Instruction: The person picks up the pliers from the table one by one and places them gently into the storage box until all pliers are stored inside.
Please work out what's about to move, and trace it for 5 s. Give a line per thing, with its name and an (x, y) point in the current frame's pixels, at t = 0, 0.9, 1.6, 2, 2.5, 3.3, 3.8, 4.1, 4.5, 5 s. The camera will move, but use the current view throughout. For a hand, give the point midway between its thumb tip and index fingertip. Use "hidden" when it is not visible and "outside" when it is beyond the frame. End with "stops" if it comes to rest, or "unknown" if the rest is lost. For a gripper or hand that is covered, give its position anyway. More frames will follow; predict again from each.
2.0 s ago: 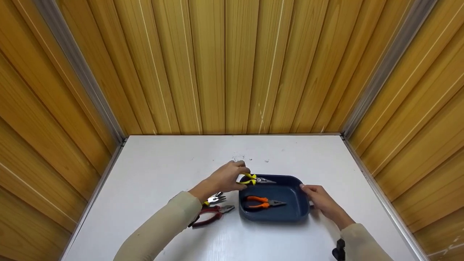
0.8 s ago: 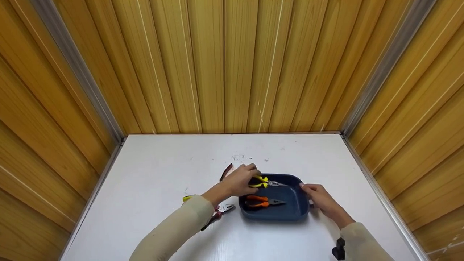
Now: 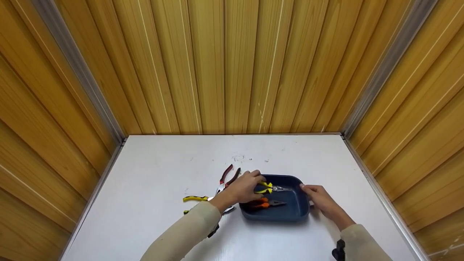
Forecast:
left hand: (269, 192) (267, 193) (265, 194) (266, 194) (267, 198) (268, 193) (262, 190) (255, 188) (247, 185) (239, 185)

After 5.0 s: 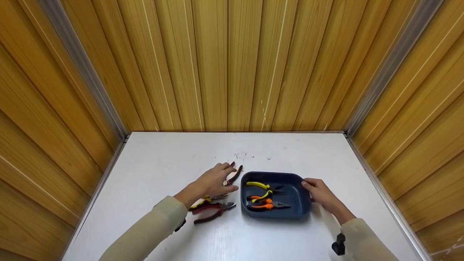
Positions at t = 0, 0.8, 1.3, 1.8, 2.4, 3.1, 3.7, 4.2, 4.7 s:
left hand: (241, 182) (230, 181) (219, 182) (213, 188) (211, 191) (211, 192) (209, 196) (207, 200) (208, 201)

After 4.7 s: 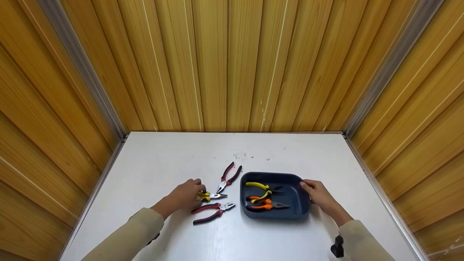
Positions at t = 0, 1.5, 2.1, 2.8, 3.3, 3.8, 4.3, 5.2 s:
yellow and black long-nose pliers: (208, 196) (208, 197) (208, 196) (208, 198) (208, 196) (209, 193) (210, 190) (214, 186)
left hand: (207, 201) (208, 200) (208, 200) (208, 201) (209, 200) (211, 198) (210, 195) (214, 190)

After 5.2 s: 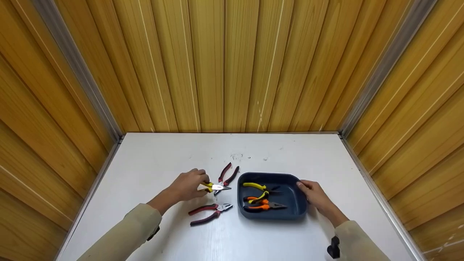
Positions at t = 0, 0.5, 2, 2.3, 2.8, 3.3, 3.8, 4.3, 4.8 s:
yellow and black long-nose pliers: (211, 187) (217, 184) (226, 185) (229, 185) (233, 186) (235, 183) (242, 181) (247, 179) (252, 176)
left hand: (212, 191) (217, 189) (226, 189) (230, 189) (234, 188) (237, 187) (242, 185) (248, 183) (253, 180)

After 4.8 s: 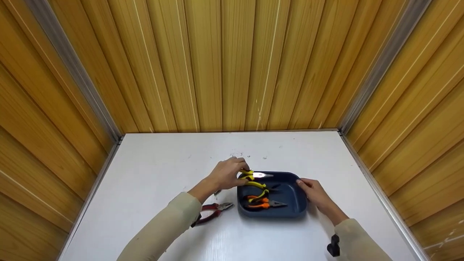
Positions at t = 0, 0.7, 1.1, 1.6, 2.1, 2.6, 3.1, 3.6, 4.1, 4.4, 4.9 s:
yellow and black long-nose pliers: (252, 175) (263, 177) (266, 179) (268, 184) (266, 185) (265, 186) stops
left hand: (252, 179) (263, 180) (266, 184) (268, 187) (268, 189) (266, 189) (266, 190) stops

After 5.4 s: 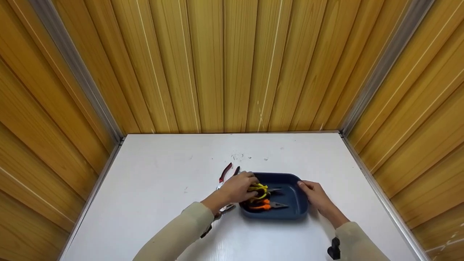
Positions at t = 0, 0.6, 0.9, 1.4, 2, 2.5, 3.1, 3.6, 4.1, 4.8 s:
left hand: (262, 191) (255, 184) (251, 179) (244, 174) (238, 173) (235, 176) (230, 183) (230, 181) (231, 182) (226, 184)

